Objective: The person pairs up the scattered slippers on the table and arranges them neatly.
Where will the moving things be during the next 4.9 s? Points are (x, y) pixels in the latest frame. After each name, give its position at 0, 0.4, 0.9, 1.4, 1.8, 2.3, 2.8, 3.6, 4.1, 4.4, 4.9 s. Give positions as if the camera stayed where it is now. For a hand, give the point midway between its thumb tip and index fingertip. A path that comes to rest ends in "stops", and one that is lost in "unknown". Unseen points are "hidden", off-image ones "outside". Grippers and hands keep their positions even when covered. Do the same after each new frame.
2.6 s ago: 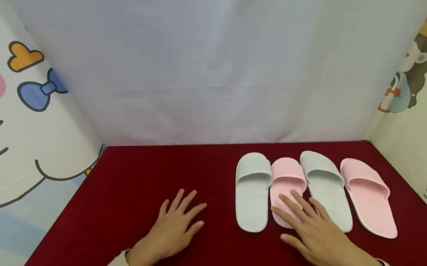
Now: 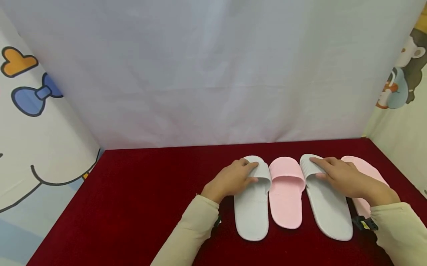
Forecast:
white slipper: (252, 198) (252, 202) (253, 202) (245, 213) (237, 222) (227, 227) (208, 230) (184, 228) (176, 226) (170, 226) (168, 221)
white slipper: (326, 197) (325, 197) (326, 198) (329, 209) (333, 221) (340, 225) (329, 230) (280, 234) (254, 231) (242, 232) (229, 228)
left hand: (253, 169) (252, 172) (252, 171) (243, 180) (236, 187) (225, 189) (208, 192) (188, 191) (180, 191) (175, 190) (173, 186)
right hand: (304, 164) (301, 163) (301, 165) (305, 174) (310, 184) (316, 182) (310, 192) (265, 199) (241, 194) (229, 194) (216, 190)

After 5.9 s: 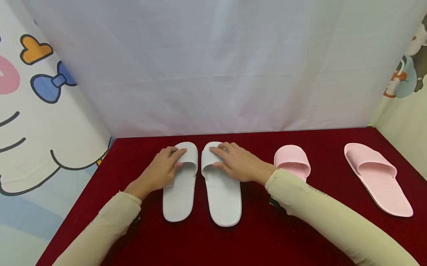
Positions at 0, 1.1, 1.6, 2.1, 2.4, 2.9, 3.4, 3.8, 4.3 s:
white slipper: (222, 183) (215, 177) stops
left hand: (184, 155) (184, 153) (183, 154) (182, 165) (184, 171) (196, 177) (215, 183) (232, 186) (254, 185)
right hand: (210, 155) (205, 152) (206, 154) (213, 167) (217, 180) (241, 188) (264, 191) (279, 190) (302, 184)

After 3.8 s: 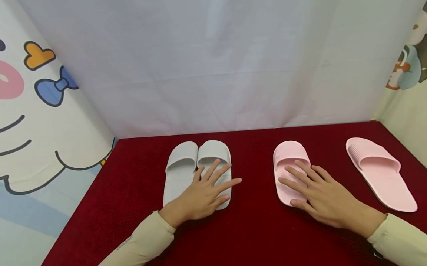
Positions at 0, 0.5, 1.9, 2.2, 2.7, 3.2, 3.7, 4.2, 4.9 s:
pink slipper: (291, 174) (291, 174) (291, 174) (289, 166) (288, 167) (289, 169) (294, 175) (299, 177) (303, 179)
pink slipper: (381, 174) (381, 174) (381, 174) (368, 164) (364, 165) (361, 167) (359, 170) (350, 175) (341, 180)
left hand: (231, 184) (252, 183) (283, 151) (287, 152) (287, 152) (287, 153) (291, 156) (295, 159) (297, 161)
right hand: (278, 187) (302, 180) (343, 141) (343, 141) (342, 142) (341, 144) (340, 147) (333, 155) (323, 160)

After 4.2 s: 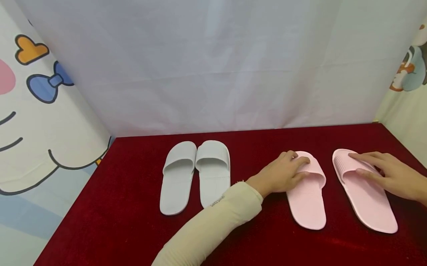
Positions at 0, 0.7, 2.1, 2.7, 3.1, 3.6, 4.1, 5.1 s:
pink slipper: (306, 190) (310, 192) (297, 209) (278, 215) (266, 214) (257, 207) (254, 190) (247, 171)
pink slipper: (364, 191) (355, 197) (341, 211) (322, 217) (309, 216) (297, 209) (291, 191) (281, 171)
left hand: (300, 166) (303, 168) (288, 182) (272, 187) (262, 186) (253, 181) (250, 166) (243, 152)
right hand: (342, 163) (332, 168) (322, 180) (306, 186) (295, 185) (284, 179) (280, 164) (269, 150)

